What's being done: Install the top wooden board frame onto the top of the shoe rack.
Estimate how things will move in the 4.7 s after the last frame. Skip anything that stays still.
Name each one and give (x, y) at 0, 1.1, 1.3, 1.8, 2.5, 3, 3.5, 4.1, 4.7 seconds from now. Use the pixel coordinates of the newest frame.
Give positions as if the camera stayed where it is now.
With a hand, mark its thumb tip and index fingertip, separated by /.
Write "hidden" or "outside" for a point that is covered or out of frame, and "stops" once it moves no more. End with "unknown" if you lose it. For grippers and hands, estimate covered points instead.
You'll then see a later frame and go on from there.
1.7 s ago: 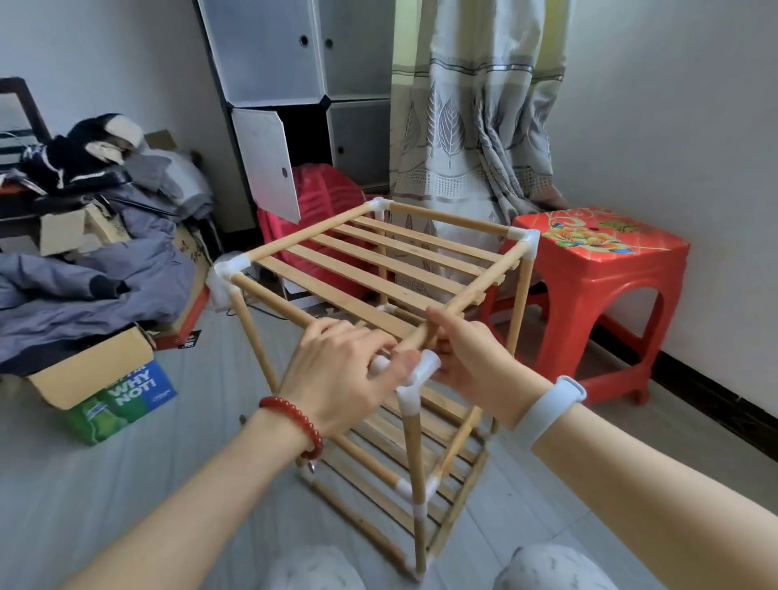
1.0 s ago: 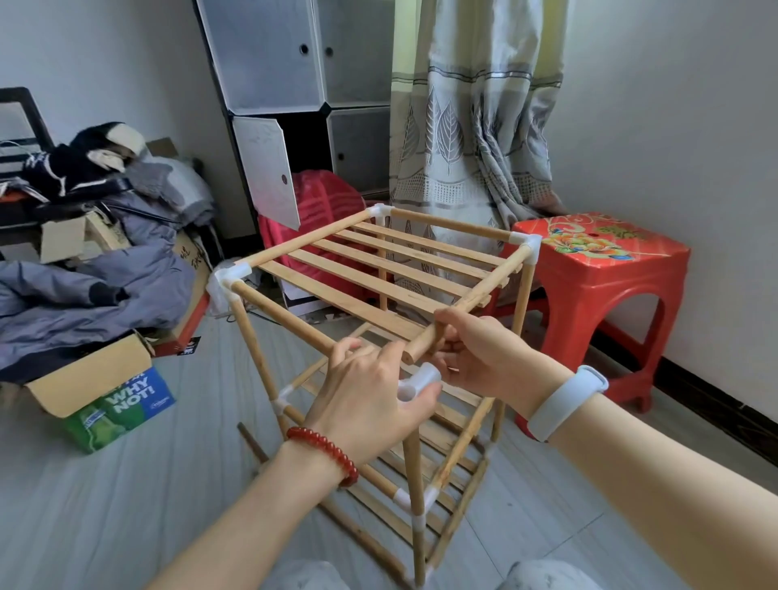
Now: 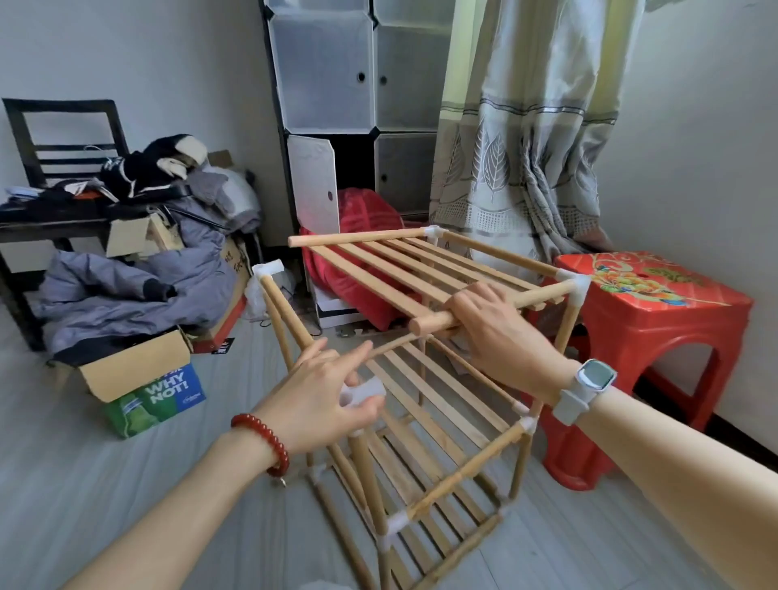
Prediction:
wooden shoe rack with white connectors: (419, 420) (407, 427) (409, 428) (410, 420) (442, 438) (489, 419) (494, 424) (489, 425) (484, 423)
slatted wooden shelf frame: (432, 274) (417, 292) (414, 294) (414, 300) (463, 302) (504, 303) (514, 294) (512, 292) (501, 289)
left hand: (391, 396)/(386, 329) (385, 374)/(380, 369) (393, 378)/(389, 361) (382, 359)/(398, 357) (323, 312)/(322, 306) (401, 360)/(420, 323) (439, 357)/(450, 333) (535, 379)/(546, 370) (531, 374)/(537, 368)
right hand: (460, 330)/(446, 320) (425, 368)/(414, 357) (425, 370)/(414, 362) (472, 345)/(452, 363) (403, 377)/(410, 340) (586, 339)/(582, 362) (450, 389)/(467, 382) (560, 391)/(566, 412) (568, 398)/(555, 408)

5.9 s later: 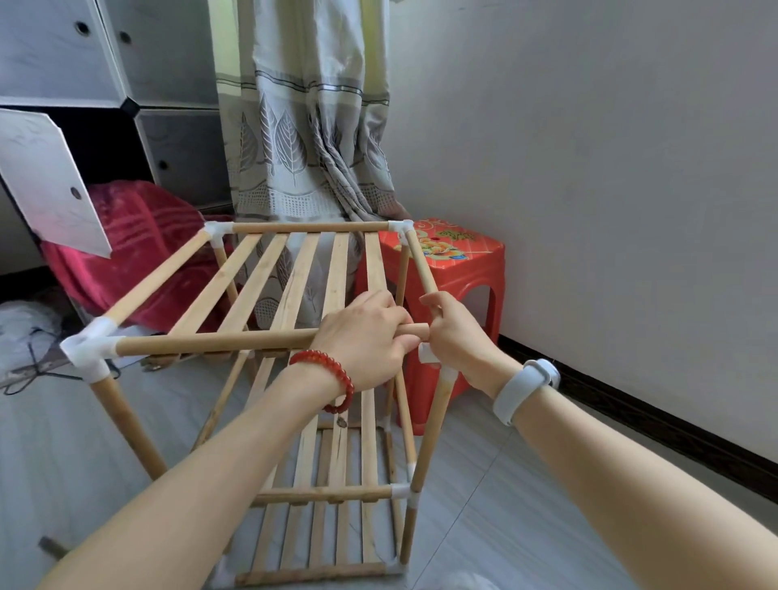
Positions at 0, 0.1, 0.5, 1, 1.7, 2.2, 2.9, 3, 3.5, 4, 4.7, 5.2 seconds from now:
wooden shoe rack with white connectors: (322, 420) (326, 423) (323, 423) (317, 421) (315, 420) (315, 419) (316, 424) (314, 419) (312, 422) (308, 419) (304, 417) (299, 410)
left hand: (417, 324)/(414, 322) (415, 327)/(414, 323) (434, 349)/(417, 337) (432, 353)/(403, 350) (435, 344)/(404, 350) (435, 341)/(403, 349) (400, 347)/(374, 310) (378, 335)/(338, 317) (375, 331)/(340, 339) (434, 328)/(394, 320) (442, 347)/(398, 319) (246, 333)/(234, 355)
right hand: (432, 315)/(421, 293) (436, 304)/(420, 293) (443, 306)/(425, 295) (444, 308)/(424, 293) (441, 312)/(424, 294) (440, 315)/(427, 298) (433, 309)/(435, 296) (432, 308)/(420, 300) (416, 306)/(402, 303) (414, 270)/(406, 298) (406, 287)/(400, 309) (391, 293)/(390, 321)

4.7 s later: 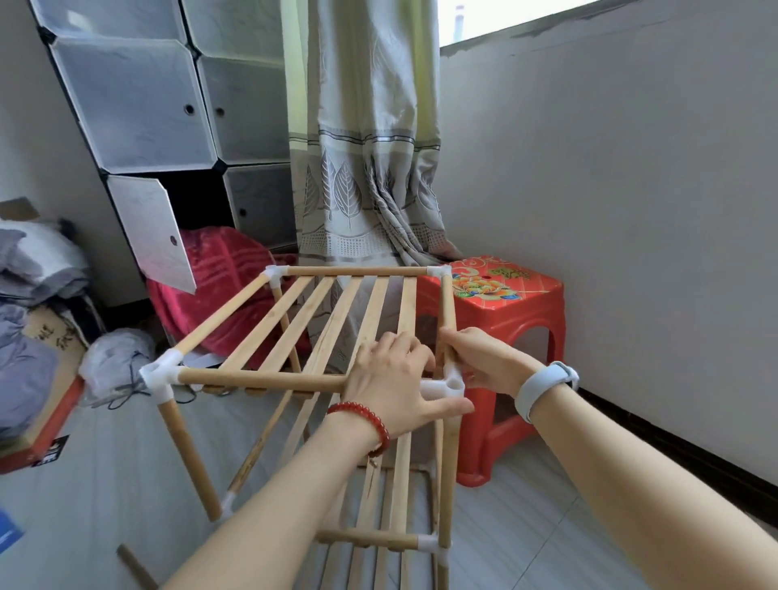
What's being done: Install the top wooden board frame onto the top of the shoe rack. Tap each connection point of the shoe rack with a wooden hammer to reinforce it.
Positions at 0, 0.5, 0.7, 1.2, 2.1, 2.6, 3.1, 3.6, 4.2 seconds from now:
wooden shoe rack with white connectors: (346, 450) (342, 443) (335, 431) (343, 432) (377, 418) stops
slatted wooden shelf frame: (338, 322) (328, 321) (308, 313) stops
wooden mallet (handle): (137, 568) (137, 568) (137, 568) (137, 568) (137, 568) (117, 565) outside outside (309, 384)
cylindrical wooden mallet head: hidden hidden hidden hidden outside outside outside (13, 549) (223, 352)
left hand: (470, 401)/(430, 365) (280, 375)/(269, 394) (241, 354)/(238, 372) (202, 352)/(205, 376) (8, 578)/(9, 539) outside outside (94, 561)/(94, 573) (306, 383)/(330, 391)
right hand: (441, 330)/(434, 352) (422, 338)/(423, 366) (394, 319)/(399, 334) (394, 324)/(394, 348) (142, 569)/(126, 570) outside/(135, 585) outside (61, 542)/(70, 520) (323, 437)/(313, 407)

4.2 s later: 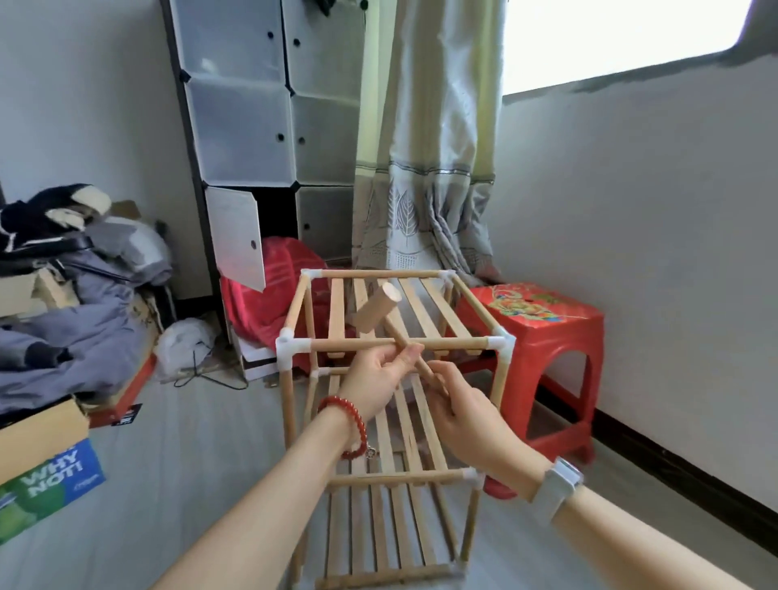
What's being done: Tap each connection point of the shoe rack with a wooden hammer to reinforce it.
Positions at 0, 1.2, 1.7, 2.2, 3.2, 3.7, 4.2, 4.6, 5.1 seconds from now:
wooden shoe rack with white connectors: (389, 426) (401, 410) (398, 410) (398, 409) (395, 415) (390, 414) stops
wooden mallet (handle): (411, 349) (552, 340) (606, 277) (599, 297) (560, 355) (606, 292) (598, 307) (577, 345) (566, 333)
cylindrical wooden mallet head: (376, 307) (525, 316) (595, 225) (574, 249) (528, 320) (595, 234) (574, 259) (549, 293) (534, 323)
left hand: (418, 342)/(432, 353) (458, 356)/(458, 324) (458, 353)/(457, 318) (467, 360)/(453, 325) (464, 359)/(454, 332) (456, 365)/(450, 336) (457, 366)/(452, 335) (454, 367)/(449, 337) (465, 352)/(457, 322)
right hand: (424, 386)/(416, 364) (560, 349)/(562, 362) (596, 320)/(586, 322) (598, 331)/(594, 346) (570, 367)/(574, 388) (590, 341)/(586, 357) (600, 347)/(590, 367) (578, 369)/(575, 387) (581, 356)/(576, 387)

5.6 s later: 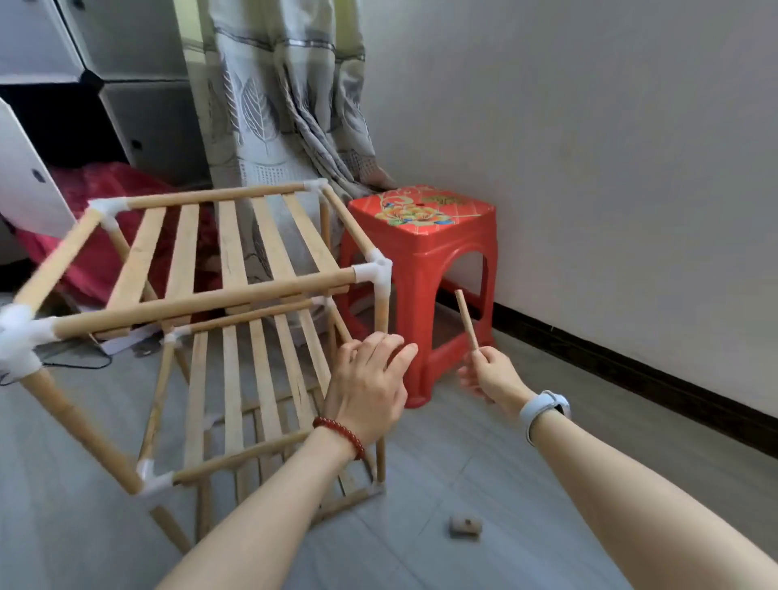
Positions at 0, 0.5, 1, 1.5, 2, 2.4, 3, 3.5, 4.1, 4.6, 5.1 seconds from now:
wooden shoe rack with white connectors: (249, 377) (249, 377) (249, 377) (249, 377) (249, 377) (249, 377) (249, 377) (249, 377) (249, 377) (249, 377) (280, 386)
wooden mallet (handle): (468, 326) outside (509, 523) (416, 291) (275, 365) (241, 392) (240, 422) (245, 439) (256, 446) (353, 343) (489, 280)
cylindrical wooden mallet head: (464, 527) (481, 548) (492, 562) (344, 361) (172, 401) (163, 412) (165, 436) (181, 441) (189, 448) (283, 376) (356, 235)
left hand: (396, 376)/(410, 348) (450, 589)/(450, 549) (441, 535)/(437, 523) (342, 350)/(366, 355) (226, 384)/(205, 358) (188, 376)/(186, 355) (190, 379)/(216, 375) (198, 389)/(224, 376) (207, 394)/(229, 378) (271, 351)/(290, 334) (313, 293)/(310, 305)
right hand: (478, 355)/(465, 362) outside (492, 557)/(497, 559) (407, 316)/(384, 320) (295, 381)/(280, 372) (264, 396)/(250, 388) (262, 412)/(258, 417) (266, 437)/(258, 461) (272, 444)/(263, 472) (336, 324)/(337, 329) (388, 230)/(408, 238)

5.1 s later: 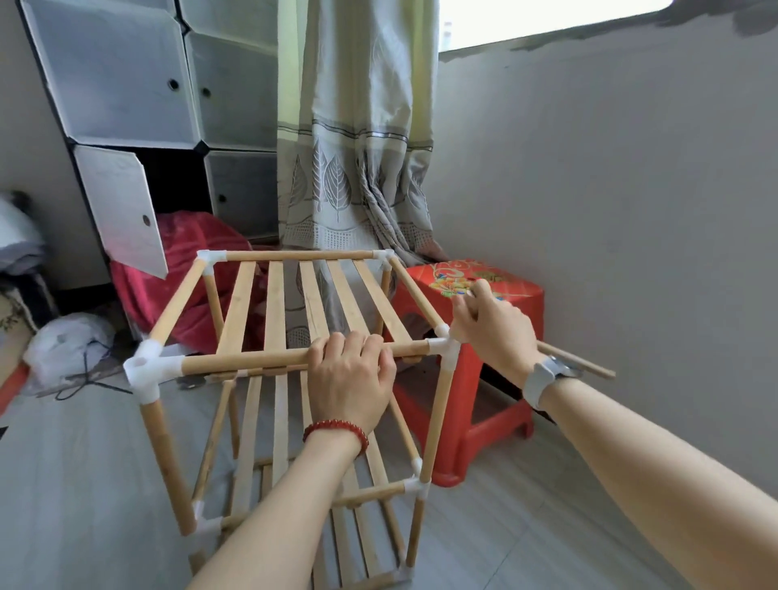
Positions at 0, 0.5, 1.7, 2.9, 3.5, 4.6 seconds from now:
wooden shoe rack with white connectors: (316, 426) (318, 422) (314, 426) (319, 432) (310, 428) (332, 440)
wooden mallet (handle): (553, 352) (560, 344) (553, 342) (546, 366) (368, 334) (362, 342)
cylindrical wooden mallet head: (468, 307) (479, 288) (471, 282) (455, 302) (322, 319) (242, 324)
left hand: (381, 343)/(373, 353) (382, 344)/(374, 353) (386, 353)/(377, 361) (383, 347)/(381, 325) (181, 385)/(189, 389) (263, 412)/(269, 425)
right hand: (456, 292)/(474, 301) (476, 262)/(490, 270) (463, 260)/(478, 271) (443, 289)/(460, 300) (306, 308)/(324, 307) (201, 312)/(238, 311)

